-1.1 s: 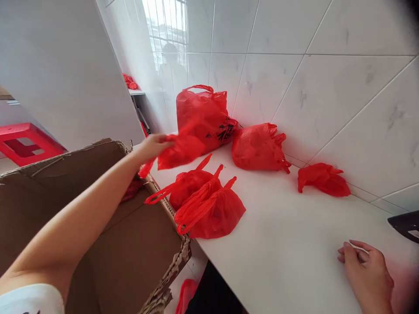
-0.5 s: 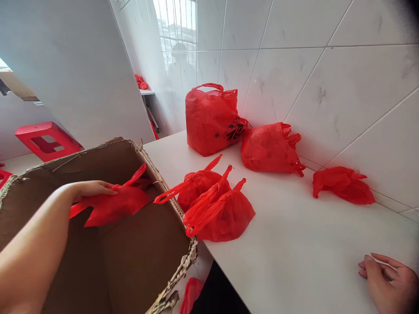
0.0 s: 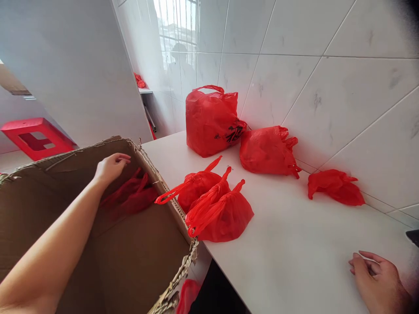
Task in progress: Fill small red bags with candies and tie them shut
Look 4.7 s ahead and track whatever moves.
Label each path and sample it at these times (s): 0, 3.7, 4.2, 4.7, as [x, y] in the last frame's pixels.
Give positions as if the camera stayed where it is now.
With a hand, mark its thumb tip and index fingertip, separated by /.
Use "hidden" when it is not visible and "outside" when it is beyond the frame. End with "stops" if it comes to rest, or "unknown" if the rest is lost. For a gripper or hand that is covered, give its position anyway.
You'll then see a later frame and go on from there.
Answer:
small red plastic bag: [211, 200] [131, 220] [140, 214] [155, 205]
left hand: [129, 160]/[130, 159] [142, 203]/[139, 208] unknown

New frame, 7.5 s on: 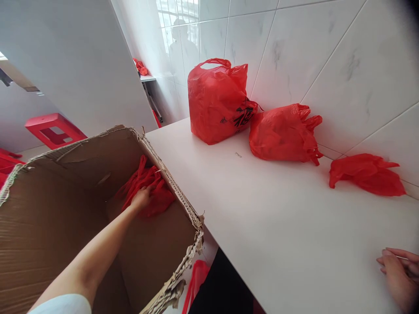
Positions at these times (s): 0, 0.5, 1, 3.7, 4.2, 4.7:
small red plastic bag: hidden [155, 199] hidden hidden hidden [373, 263]

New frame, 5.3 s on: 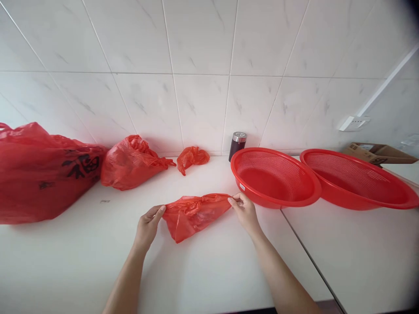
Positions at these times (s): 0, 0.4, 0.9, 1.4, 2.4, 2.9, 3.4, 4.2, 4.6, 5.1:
small red plastic bag: [195, 215] [198, 222] [197, 222] [199, 227] [204, 216] stops
left hand: [166, 205]/[172, 206] [188, 204]/[191, 202] [180, 205]/[182, 190] [179, 254]/[181, 258] [196, 216]/[196, 204] [202, 221]/[203, 209] [204, 209]/[205, 208] [203, 209]/[202, 218] [205, 212]/[204, 220] [207, 212]/[204, 221]
right hand: [230, 198]/[231, 203] [222, 202]/[222, 201] [223, 209]/[218, 205] [222, 223]/[217, 197] [218, 210]/[216, 199] [219, 214]/[216, 205] [221, 201]/[220, 208] [224, 201]/[226, 211] [225, 201]/[229, 213] [221, 205]/[223, 216]

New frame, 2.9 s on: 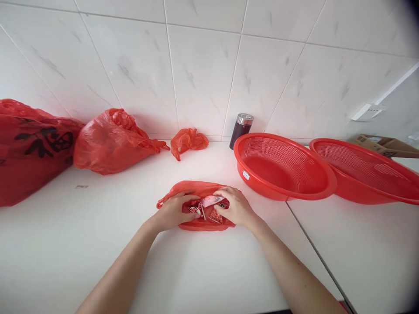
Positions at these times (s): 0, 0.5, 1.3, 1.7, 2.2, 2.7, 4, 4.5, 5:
pink candy packet: [211, 201] [215, 197] [213, 196] [214, 204] [214, 204] [212, 195] [216, 207] [215, 210] [217, 210]
left hand: [198, 213]/[200, 199] [201, 199]/[203, 198] [200, 200]/[198, 210] [202, 203]/[201, 213] [205, 204]/[201, 214] [195, 196]/[200, 191] [208, 210]/[216, 209] [207, 205]/[206, 216] [202, 203]/[198, 220]
right hand: [218, 205]/[215, 195] [223, 191]/[221, 199] [227, 190]/[229, 203] [229, 190]/[232, 205] [223, 196]/[224, 208] [225, 199]/[224, 201] [224, 197]/[227, 210] [223, 199]/[228, 212] [225, 199]/[230, 212]

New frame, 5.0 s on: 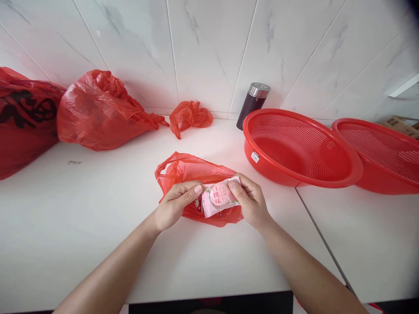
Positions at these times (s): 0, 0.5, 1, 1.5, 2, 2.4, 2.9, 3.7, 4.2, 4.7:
pink candy packet: [221, 195] [222, 187] [205, 176] stops
red snack packet with black character: [220, 206] [220, 206] [220, 206] [219, 200] [220, 193] [217, 190] [218, 189] [225, 205] [224, 207] [226, 209]
left hand: [203, 187]/[198, 205] [194, 178]/[200, 193] [204, 189]/[208, 191] [204, 196]/[208, 199] [203, 193]/[206, 199] [213, 196]/[210, 202] [216, 199]/[213, 205] [222, 209]/[220, 212] stops
right hand: [231, 183]/[235, 198] [233, 177]/[233, 190] [224, 200]/[222, 191] [226, 190]/[226, 194] [227, 195]/[217, 185] [231, 189]/[216, 175] [217, 197]/[218, 197] [227, 186]/[240, 201] [223, 189]/[238, 201] [223, 189]/[241, 202]

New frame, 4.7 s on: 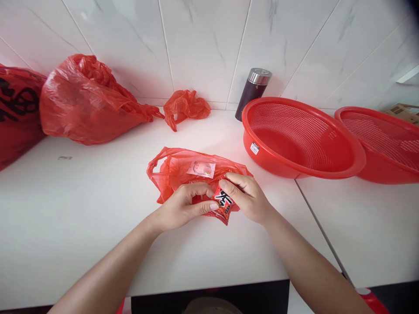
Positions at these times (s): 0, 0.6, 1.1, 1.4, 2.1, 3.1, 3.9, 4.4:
red snack packet with black character: [223, 203] [220, 192] [220, 188] [221, 186] [217, 180] stops
small red wrapped candy: [194, 192] [194, 192] [194, 192] [194, 192] [192, 188] [213, 187] [214, 192] [214, 191]
left hand: [221, 205]/[217, 207] [211, 194]/[214, 207] [204, 185]/[207, 198] [191, 176]/[191, 182] [188, 185]/[190, 185] [211, 190]/[212, 201] [213, 194]/[209, 208] [212, 192]/[206, 206]
right hand: [220, 182]/[239, 195] [238, 177]/[224, 176] [227, 172]/[228, 175] [228, 170]/[229, 174] [232, 169]/[226, 165] [224, 176]/[228, 189] [223, 180]/[232, 195] [224, 177]/[231, 192]

